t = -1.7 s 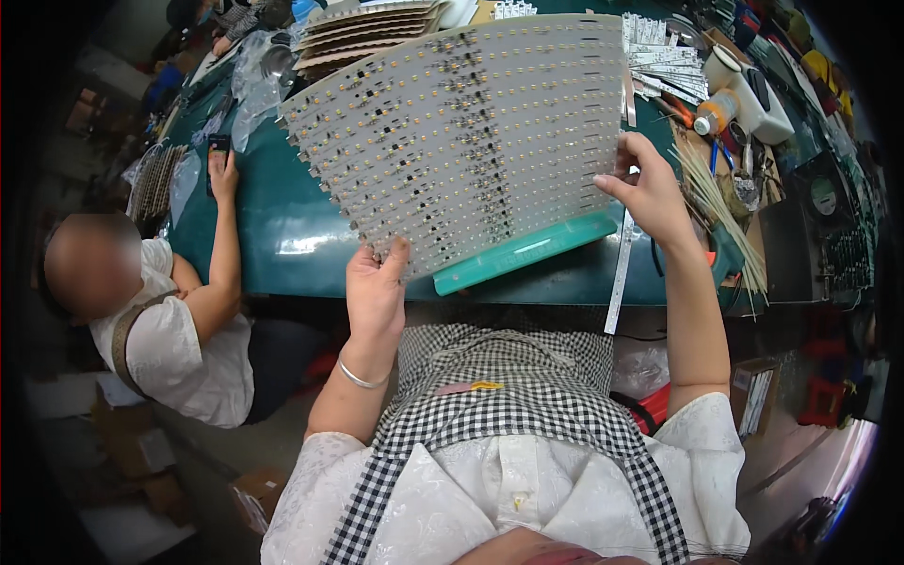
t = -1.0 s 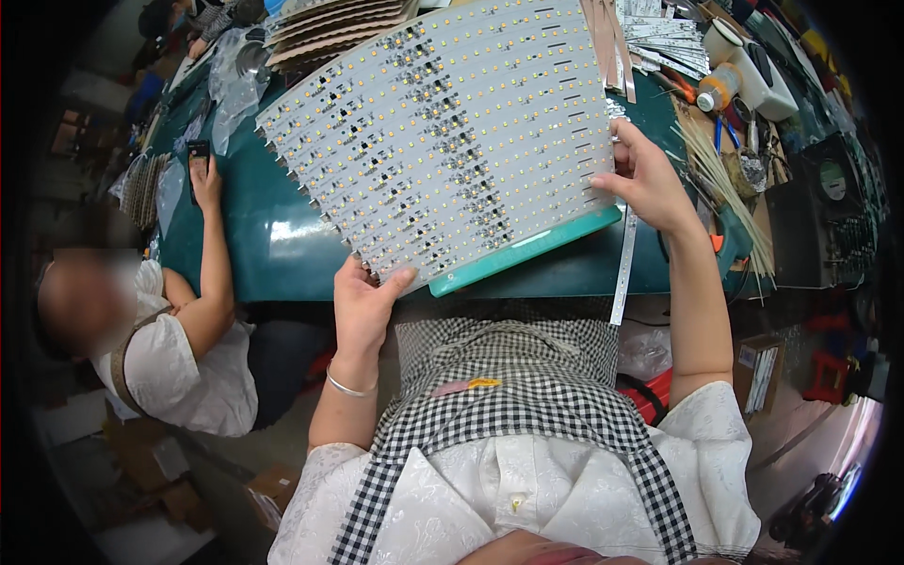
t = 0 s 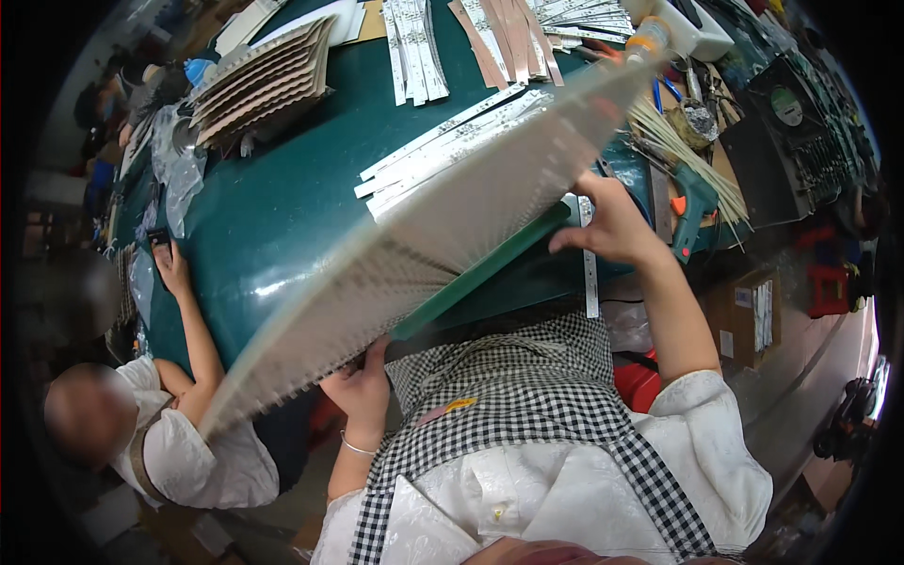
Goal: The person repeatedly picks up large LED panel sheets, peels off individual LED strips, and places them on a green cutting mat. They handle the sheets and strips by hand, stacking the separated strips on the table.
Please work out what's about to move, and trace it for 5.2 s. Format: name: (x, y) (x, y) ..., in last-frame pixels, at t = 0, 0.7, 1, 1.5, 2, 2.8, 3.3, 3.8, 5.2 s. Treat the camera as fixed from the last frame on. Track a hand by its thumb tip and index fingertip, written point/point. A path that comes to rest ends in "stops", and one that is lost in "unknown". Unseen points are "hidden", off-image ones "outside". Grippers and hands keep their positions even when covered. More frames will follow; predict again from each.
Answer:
large LED panel sheet: (424, 254) (482, 309) (356, 113) (452, 99) (409, 87) (250, 117) (367, 60) (480, 8) (412, 175)
thin beige panel edge strip: hidden hidden hidden (602, 152) (551, 124) (681, 147) hidden hidden hidden
left hand: (380, 338)/(366, 332) (371, 330)/(360, 323) (399, 294)/(378, 267) (448, 284)/(440, 242) (472, 241)/(459, 214) (346, 260)/(340, 241) (471, 239)/(453, 212) (423, 359)/(285, 348) (391, 285)/(370, 254)
right hand: (554, 239)/(545, 190) (558, 206)/(564, 144) (508, 223)/(504, 213) (558, 216)/(538, 218) (506, 253)/(506, 251) (736, 198)/(735, 194) (580, 232)/(564, 138) (713, 109)/(700, 60) (547, 186)/(538, 147)

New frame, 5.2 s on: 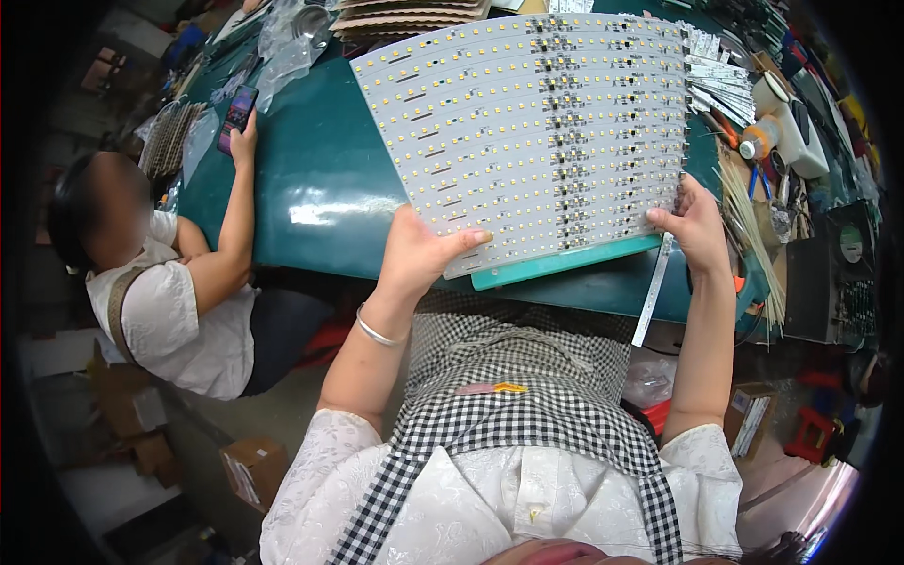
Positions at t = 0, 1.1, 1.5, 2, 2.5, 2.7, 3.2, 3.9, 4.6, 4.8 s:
large LED panel sheet: (544, 148) (548, 148) (559, 246) (589, 345) (572, 114) (608, 131) (486, 90) (538, 138) (550, 163) (548, 178)
thin beige panel edge strip: hidden hidden hidden hidden hidden (675, 267) (750, 222) hidden hidden hidden
left hand: (487, 235)/(477, 198) (494, 257)/(482, 231) (485, 268)/(483, 262) (500, 290)/(502, 276) (523, 268)/(513, 224) (533, 269)/(531, 232) (446, 236)/(436, 202) (470, 250)/(462, 220) (482, 258)/(474, 240) (478, 264)/(472, 252)
right hand: (647, 213)/(651, 177) (651, 224)/(656, 197) (643, 252)/(660, 215) (660, 248)/(664, 225) (669, 237)/(659, 227) (691, 251)/(683, 245) (786, 241)/(789, 237) (650, 213)/(651, 192) (649, 230)/(655, 199) (649, 229)/(658, 205)

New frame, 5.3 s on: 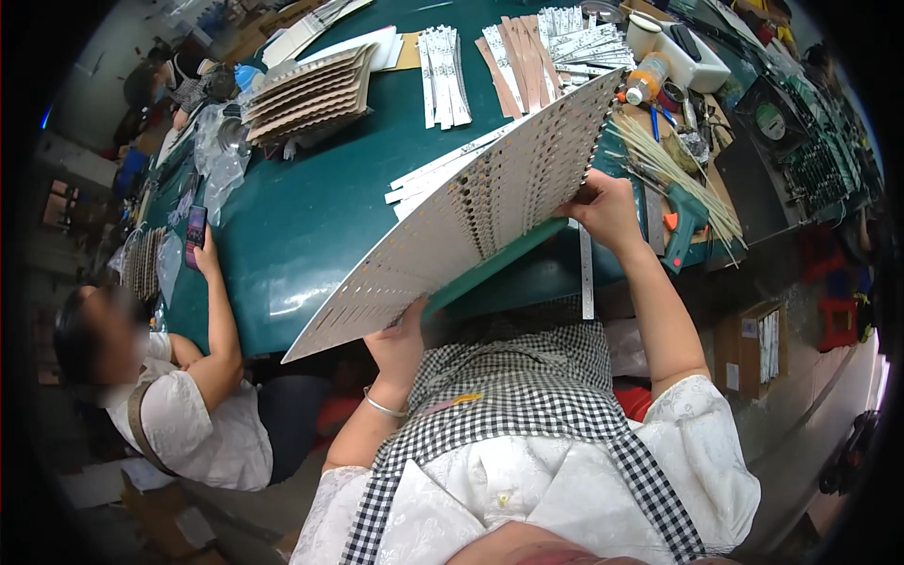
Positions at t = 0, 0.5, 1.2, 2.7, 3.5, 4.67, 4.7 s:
large LED panel sheet: (466, 219) (460, 219) (473, 218) (431, 179) (432, 181) (517, 302) (516, 304)
left hand: (422, 301)/(415, 291) (417, 295)/(407, 280) (423, 298)/(411, 281) (420, 300)/(403, 276) (405, 280)/(379, 253) (414, 311)/(402, 312) (415, 312)/(405, 313)
right hand: (560, 211)/(559, 185) (557, 212)/(559, 193) (563, 211)/(564, 181) (548, 195)/(539, 168) (553, 198)/(543, 170) (566, 207)/(565, 198) (568, 206)/(564, 198)

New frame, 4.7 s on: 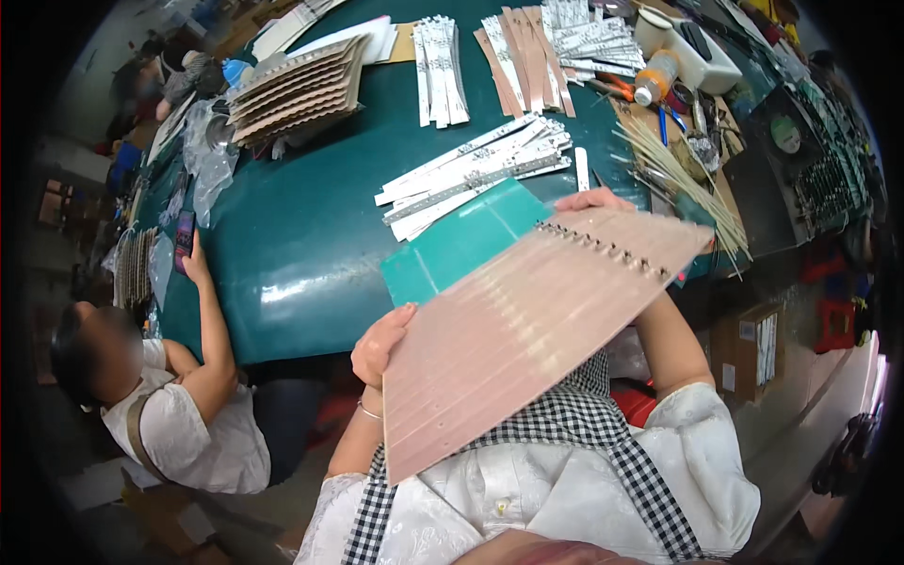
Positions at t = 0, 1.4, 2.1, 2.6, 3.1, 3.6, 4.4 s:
large LED panel sheet: (516, 322) (353, 141) (433, 193) (473, 247) (440, 230) (255, 193) (447, 220)
narrow white LED strip: hidden hidden hidden hidden (483, 260) (486, 222) hidden
left hand: (410, 329)/(399, 330) (348, 277)/(322, 258) (401, 289)/(384, 263) (415, 311)/(398, 294) (388, 299)/(379, 288) (297, 320)/(273, 300) (400, 302)/(380, 270)
right hand: (574, 217)/(570, 207) (555, 134)/(557, 123) (556, 199)/(555, 174) (573, 213)/(571, 190) (567, 214)/(567, 206) (582, 187)/(581, 180) (548, 201)/(541, 175)

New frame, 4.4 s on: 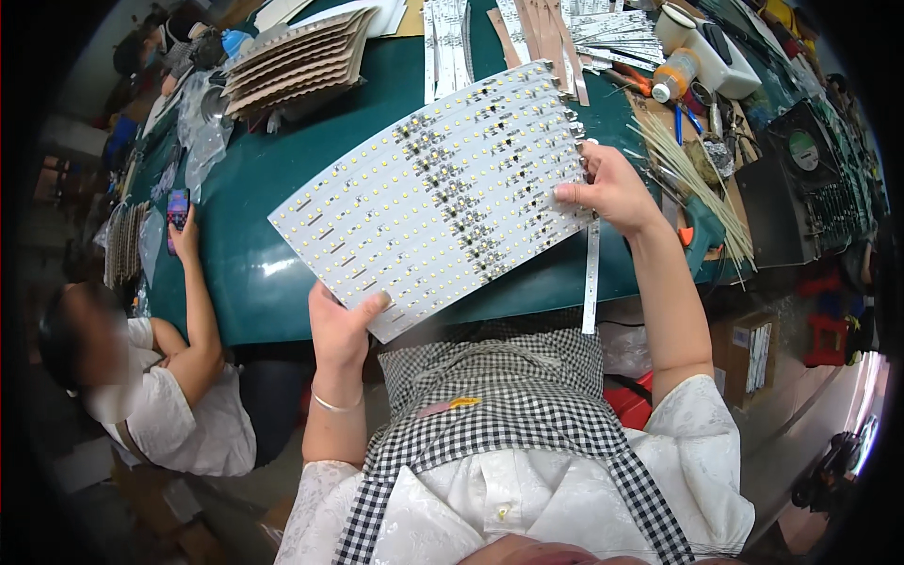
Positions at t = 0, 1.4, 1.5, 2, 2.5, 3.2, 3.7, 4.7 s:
large LED panel sheet: (445, 205) (462, 207) (482, 232) (416, 193) (356, 147) (449, 199) (487, 272) (377, 164)
narrow white LED strip: hidden hidden hidden (477, 257) (504, 149) hidden hidden hidden
left hand: (391, 291)/(371, 256) (413, 297)/(389, 275) (414, 301)/(394, 282) (364, 279)/(340, 264) (344, 275)/(317, 251) (397, 278)/(373, 250) (414, 312)/(407, 297) (345, 277)/(312, 254)
right hand: (554, 191)/(548, 163) (567, 211)/(570, 177) (569, 211)/(572, 181) (569, 202)/(568, 192) (557, 121)/(556, 115) (558, 203)/(549, 171) (572, 211)/(574, 193) (559, 122)/(561, 111)

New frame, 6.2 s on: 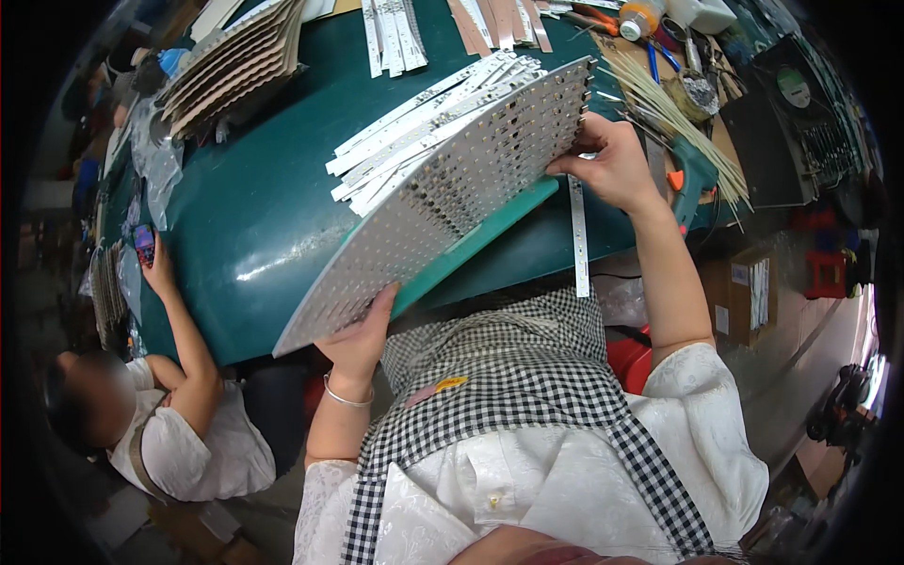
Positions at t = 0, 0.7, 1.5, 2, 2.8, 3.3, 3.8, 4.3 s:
large LED panel sheet: (445, 205) (460, 238) (248, 161) (415, 191) (431, 184) (449, 204) (452, 211) (448, 218)
left hand: (391, 286)/(364, 267) (390, 286)/(370, 276) (279, 287)/(243, 272) (376, 287)/(338, 255) (376, 263)/(358, 236) (386, 279)/(371, 258) (396, 281)/(375, 267) (380, 280)/(362, 269)
right hand: (555, 165)/(547, 134) (545, 157)/(549, 145) (535, 70)/(534, 66) (540, 135)/(526, 105) (540, 150)/(526, 119) (555, 161)/(547, 122) (551, 163)/(553, 129) (556, 153)/(554, 139)

